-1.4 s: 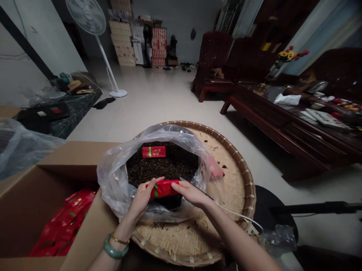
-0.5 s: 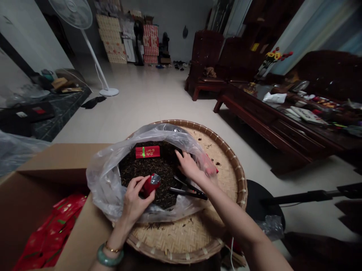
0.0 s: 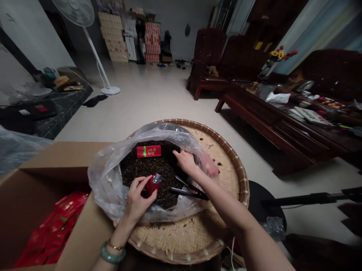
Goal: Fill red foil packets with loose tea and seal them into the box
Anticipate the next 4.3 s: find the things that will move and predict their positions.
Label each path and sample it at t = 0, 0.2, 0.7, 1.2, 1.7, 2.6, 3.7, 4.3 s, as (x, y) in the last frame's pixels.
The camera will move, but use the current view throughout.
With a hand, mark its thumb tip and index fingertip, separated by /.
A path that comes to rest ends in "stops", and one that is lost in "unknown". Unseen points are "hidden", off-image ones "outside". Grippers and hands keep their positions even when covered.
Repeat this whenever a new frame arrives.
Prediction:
handful of loose tea leaves: hidden hidden (169, 160) (170, 165) (169, 170) (168, 178) (162, 180) (160, 182)
right hand: (180, 160)/(174, 153) (179, 161)/(175, 153) (163, 164)/(163, 156) (175, 156)/(168, 158) (175, 159)/(166, 163) (171, 187)/(160, 175) (165, 186)/(157, 176) (163, 184)/(157, 180)

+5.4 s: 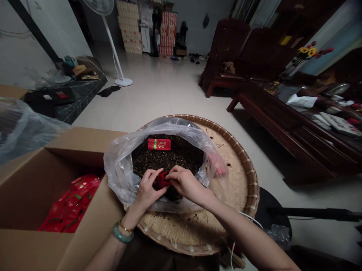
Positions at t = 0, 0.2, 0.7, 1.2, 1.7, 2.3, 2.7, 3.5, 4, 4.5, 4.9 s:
red foil tea packet: (162, 180) (161, 181) (160, 181) (160, 180) (161, 181) (169, 179) (174, 174) (169, 177) (170, 179) (172, 183) (174, 187)
left hand: (165, 184)/(163, 169) (164, 184)/(164, 172) (163, 183)/(163, 172) (163, 182)/(162, 171) (162, 182)/(161, 170) (162, 181)/(162, 170) (163, 180)/(166, 174) (165, 182)/(165, 181) (163, 182)/(164, 184) (175, 190)/(177, 181) (180, 196)/(178, 186)
right hand: (171, 180)/(163, 182) (174, 177)/(165, 170) (169, 176)/(164, 177) (167, 185)/(163, 173) (173, 171)/(168, 165) (171, 168)/(169, 170) (183, 165)/(182, 159) (177, 171)/(177, 172) (172, 186)/(173, 183) (173, 185)/(174, 186) (170, 178)/(179, 182)

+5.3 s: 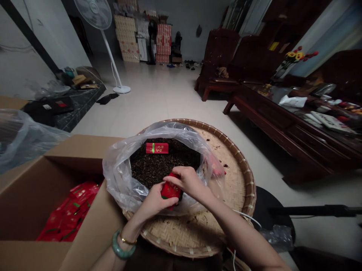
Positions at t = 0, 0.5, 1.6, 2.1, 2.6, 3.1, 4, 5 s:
red foil tea packet: (171, 190) (166, 192) (166, 197) (166, 196) (166, 196) (165, 192) (168, 200) (165, 201)
black handheld heat sealer with white cord: hidden (189, 186) (179, 180) (179, 179) (178, 180) (180, 175) (179, 170) (179, 170)
left hand: (177, 200)/(175, 190) (176, 190)/(174, 184) (177, 195)/(173, 192) (177, 194)/(173, 192) (176, 194)/(172, 191) (175, 193)/(171, 190) (176, 200)/(170, 200) (169, 187)/(170, 184)
right hand: (164, 180)/(175, 184) (190, 194)/(188, 176) (181, 189)/(178, 182) (181, 187)/(178, 182) (181, 188)/(178, 182) (181, 184)/(179, 175) (166, 181)/(171, 187) (171, 188)/(172, 190)

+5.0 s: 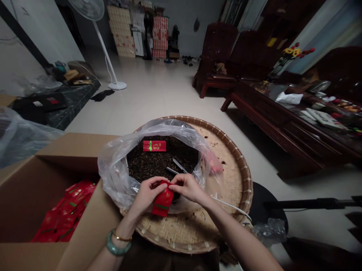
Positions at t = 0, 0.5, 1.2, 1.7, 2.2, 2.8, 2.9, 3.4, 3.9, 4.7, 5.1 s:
red foil tea packet: (163, 199) (163, 190) hidden hidden hidden hidden hidden hidden hidden hidden hidden
red foil tea packet: (154, 146) (154, 146) (154, 146) (158, 146) (176, 171) (165, 184) (164, 184) (162, 175) (157, 186) (165, 184) (168, 184)
left hand: (167, 185)/(167, 182) (157, 176)/(166, 176) (153, 155)/(155, 149) (156, 151)/(156, 148) (180, 172)/(176, 170) (171, 183)/(168, 180) (170, 184)/(167, 181) (156, 175)/(159, 171) (151, 176)/(158, 179) (155, 185)/(151, 174) (161, 190)/(168, 175)
right hand: (169, 186)/(169, 188) (172, 177)/(176, 180) (168, 163)/(165, 162) (179, 163)/(176, 162) (184, 166)/(180, 153) (174, 176)/(170, 164) (172, 176)/(169, 167) (166, 179)/(164, 178) (160, 187)/(153, 188) (172, 182)/(162, 185) (175, 173)/(164, 182)

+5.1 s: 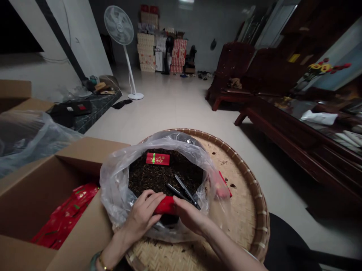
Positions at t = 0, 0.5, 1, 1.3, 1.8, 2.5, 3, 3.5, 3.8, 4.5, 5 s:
red foil tea packet: (166, 205) (155, 200) (150, 196) (151, 196) (152, 196) (150, 199) (146, 203) (145, 201) (151, 201) (159, 198) (159, 201)
black handheld heat sealer with white cord: (185, 192) (185, 192) (181, 171) (184, 184) stops
handful of loose tea leaves: hidden hidden hidden hidden hidden (169, 189) (174, 188) (172, 190) (178, 189) (170, 190) (170, 193)
left hand: (158, 210)/(167, 195) (154, 206)/(158, 191) (153, 200)/(151, 187) (153, 200)/(151, 188) (153, 200)/(150, 185) (153, 203)/(153, 184) (144, 192)/(151, 184) (143, 194)/(143, 180) (153, 191)/(151, 181) (159, 189)/(162, 175) (159, 188)/(163, 175)
right hand: (174, 196)/(161, 203) (172, 193)/(166, 191) (189, 184)/(189, 166) (167, 194)/(159, 175) (162, 189)/(157, 184) (176, 180)/(170, 181) (177, 179)/(172, 181) (175, 184)/(171, 179) (178, 183)/(174, 179) (173, 200)/(165, 185) (169, 198)/(164, 193)

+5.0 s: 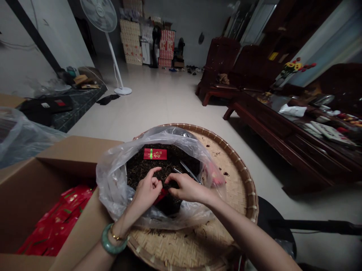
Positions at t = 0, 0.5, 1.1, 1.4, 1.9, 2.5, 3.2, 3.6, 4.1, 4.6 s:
left hand: (160, 182)/(162, 169) (162, 183)/(162, 167) (163, 181)/(161, 166) (160, 179)/(156, 165) (160, 183)/(157, 169) (161, 182)/(158, 169) (163, 184)/(159, 168) (164, 185)/(161, 170) (169, 199)/(170, 192) (173, 198)/(170, 196)
right hand: (171, 190)/(165, 185) (170, 187)/(165, 183) (171, 188)/(162, 179) (172, 192)/(166, 179) (170, 194)/(167, 186) (171, 196)/(166, 195) (168, 197)/(170, 193) (170, 196)/(173, 195) (173, 194)/(171, 194) (172, 189)/(173, 188)

